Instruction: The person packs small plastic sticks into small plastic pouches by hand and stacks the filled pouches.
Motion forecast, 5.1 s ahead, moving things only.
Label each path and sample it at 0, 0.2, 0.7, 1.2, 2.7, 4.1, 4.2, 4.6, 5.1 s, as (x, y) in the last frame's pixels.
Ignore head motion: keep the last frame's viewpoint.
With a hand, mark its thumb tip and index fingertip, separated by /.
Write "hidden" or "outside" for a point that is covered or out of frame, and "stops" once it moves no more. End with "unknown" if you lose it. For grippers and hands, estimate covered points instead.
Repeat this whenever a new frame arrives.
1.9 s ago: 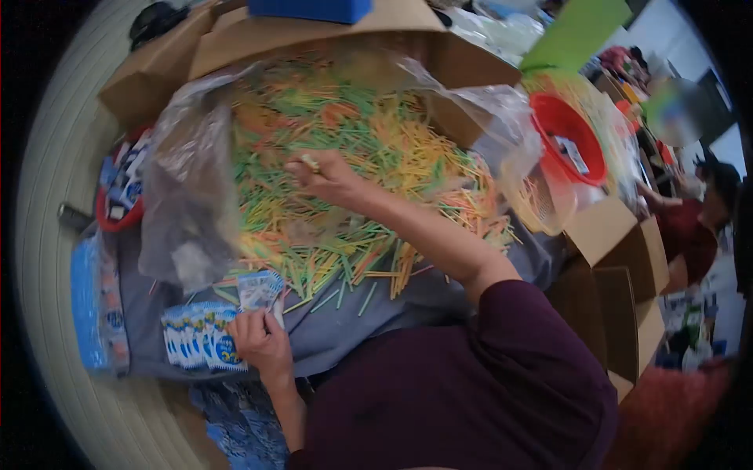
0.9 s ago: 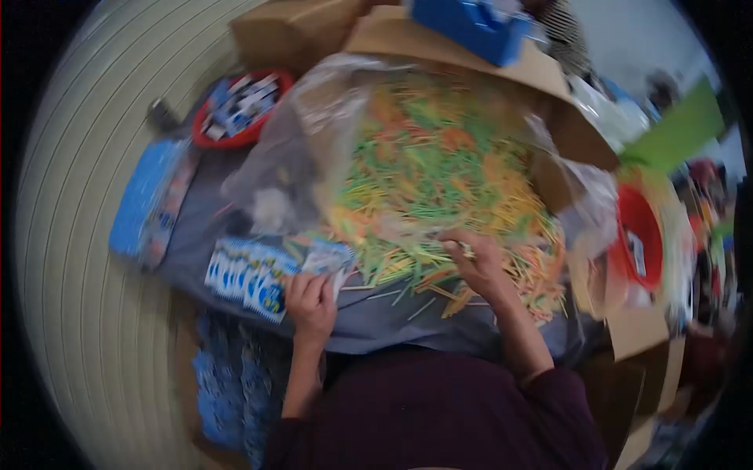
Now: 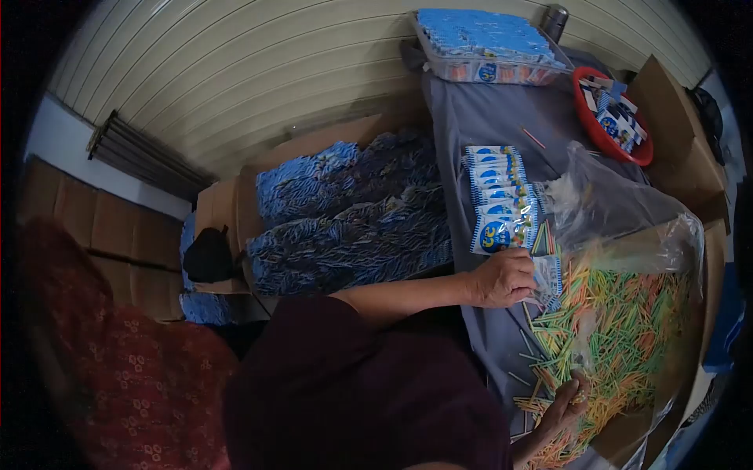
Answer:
bunch of colored plastic sticks: (578, 394) (583, 396) (596, 403) (632, 357) hidden (622, 330) (622, 331) (619, 326) (616, 339)
right hand: (575, 381)/(571, 375) (578, 384)/(572, 379) (599, 386)/(594, 378) (638, 344)/(629, 342) unknown

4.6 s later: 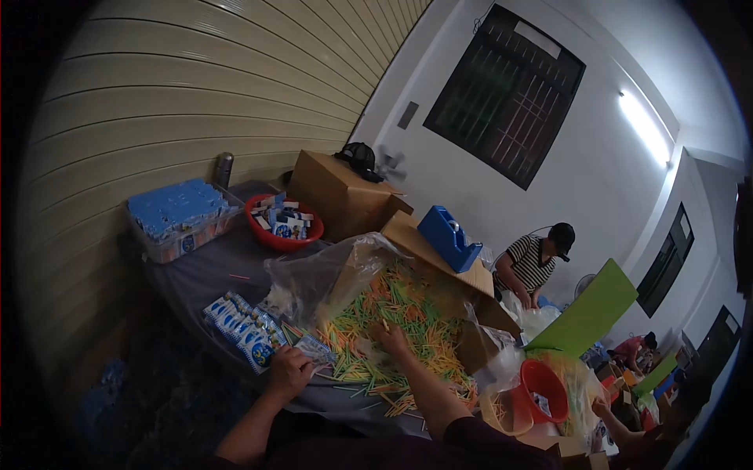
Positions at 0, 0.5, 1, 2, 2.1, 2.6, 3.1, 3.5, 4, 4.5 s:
blue and white plastic pouch: (313, 351) (315, 349) (322, 350) (317, 350) (317, 349) (315, 348) (317, 349) (319, 348) (350, 338) (393, 333)
bunch of colored plastic sticks: (385, 325) (391, 331) (379, 325) (324, 308) (353, 314) (396, 338) (394, 337) (419, 313) (429, 317) (439, 320)
left hand: (309, 365)/(309, 363) (311, 363)/(310, 359) (315, 365)/(313, 366) (310, 361)/(309, 359) (305, 358)/(305, 356) (311, 361)/(312, 358) (310, 364)/(312, 360) (314, 362)/(316, 358) (337, 345)/(340, 338) (388, 339)/(387, 336)
right hand: (375, 323)/(374, 324) (381, 331)/(382, 336) (375, 329)/(376, 331) (327, 317)/(325, 312) (350, 321)/(345, 314) (386, 334)/(384, 340) (382, 336)/(387, 344) (408, 306)/(404, 315) (405, 321)/(396, 329) (428, 319)/(414, 326)

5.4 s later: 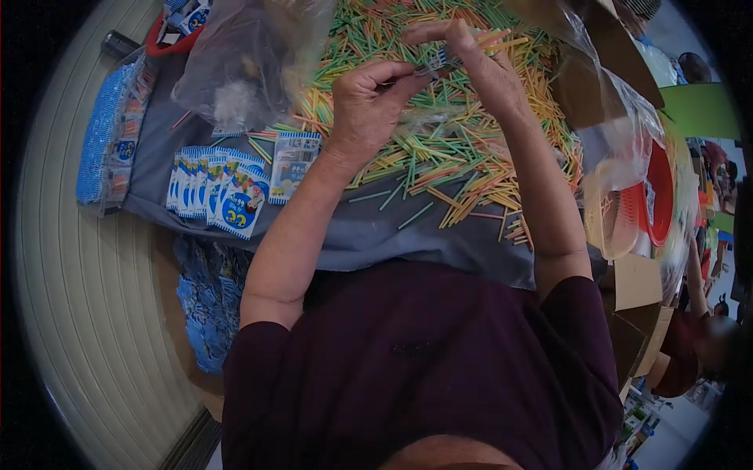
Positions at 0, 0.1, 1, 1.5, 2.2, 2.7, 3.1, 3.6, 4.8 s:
blue and white plastic pouch: (435, 65) (433, 58) (353, 165) (223, 191) (229, 198) stops
left hand: (423, 83)/(421, 72) (426, 76)/(424, 66) (344, 174)/(331, 179) (226, 188)/(217, 180) (315, 183)/(300, 173) (310, 183)/(304, 185) (301, 177)/(296, 185) (304, 184)/(300, 189) (294, 184)/(294, 179)
right hand: (461, 25)/(415, 35) (447, 19)/(408, 29) (372, 150)/(359, 134) (405, 129)/(402, 119) (390, 79)/(412, 57) (381, 83)/(388, 69) (405, 58)/(403, 48) (387, 68)/(386, 60) (425, 42)/(424, 34)

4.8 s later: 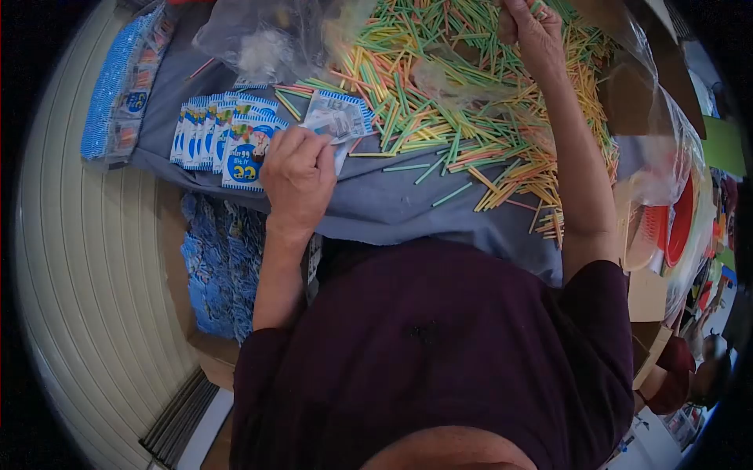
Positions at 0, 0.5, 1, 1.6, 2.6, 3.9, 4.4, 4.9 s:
blue and white plastic pouch: (335, 119) (335, 120) (418, 103) (485, 70) (504, 35) (261, 141) stops
bunch of colored plastic sticks: (535, 8) (460, 42) (537, 27) hidden (548, 22) hidden hidden hidden
left hand: (326, 145)/(327, 140) (327, 147)/(328, 135) (410, 128)/(405, 122) (481, 88)/(476, 75) (497, 50)/(498, 35) (259, 140)/(238, 124) (354, 131)/(344, 121) (341, 127)/(341, 117)
right hand: (487, 16)/(485, 8) (465, 8)/(464, 0) (519, 3)/outside (564, 27)/(550, 14) (580, 12)/outside unknown

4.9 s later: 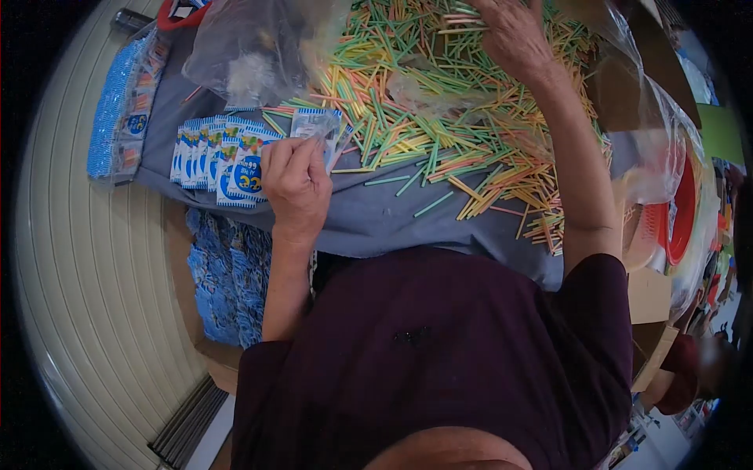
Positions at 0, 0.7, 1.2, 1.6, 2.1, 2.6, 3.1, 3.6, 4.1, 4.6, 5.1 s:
blue and white plastic pouch: (314, 133) (314, 138) (318, 137) (332, 108) (426, 69) (303, 143) (347, 111) (470, 45) (473, 51) (433, 67) (419, 79)
bunch of colored plastic sticks: hidden hidden hidden hidden hidden (445, 77) (430, 63) (523, 17) hidden hidden hidden
left hand: (319, 146)/(318, 137) (312, 161)/(313, 153) (311, 159)/(304, 153) (321, 134)/(313, 123) (408, 78)/(406, 75) (312, 162)/(308, 157) (343, 125)/(335, 113) (448, 65)/(447, 51) (460, 68)/(464, 41) (436, 73)/(425, 51) (429, 97)/(419, 76)

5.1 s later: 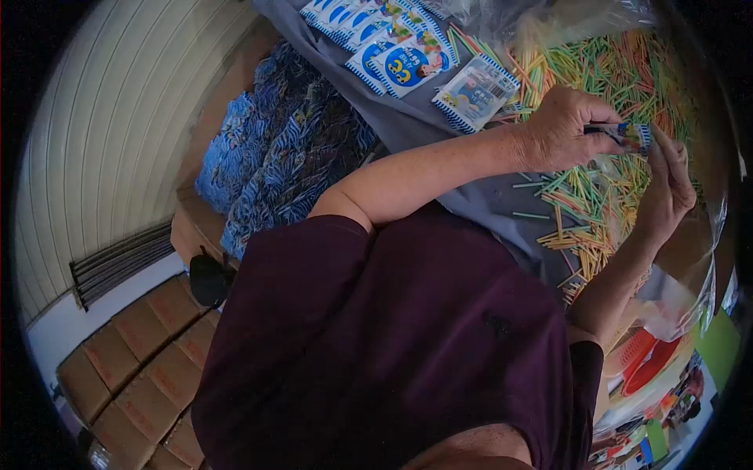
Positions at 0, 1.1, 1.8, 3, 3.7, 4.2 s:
blue and white plastic pouch: (621, 136) (514, 114) (410, 60) (407, 34) hidden hidden
stack of filled blue pouches: (379, 38) (379, 38) (377, 29) (377, 24) (342, 40) (382, 20)
left hand: (614, 152)/(619, 133) (504, 126)/(508, 98) outside (376, 30)/outside (333, 59)/(322, 23) (359, 47)/outside
right hand: (650, 146)/(655, 125) (532, 131)/(537, 109) (405, 86)/(415, 50) (390, 49)/outside (355, 70)/(360, 21) (404, 56)/outside

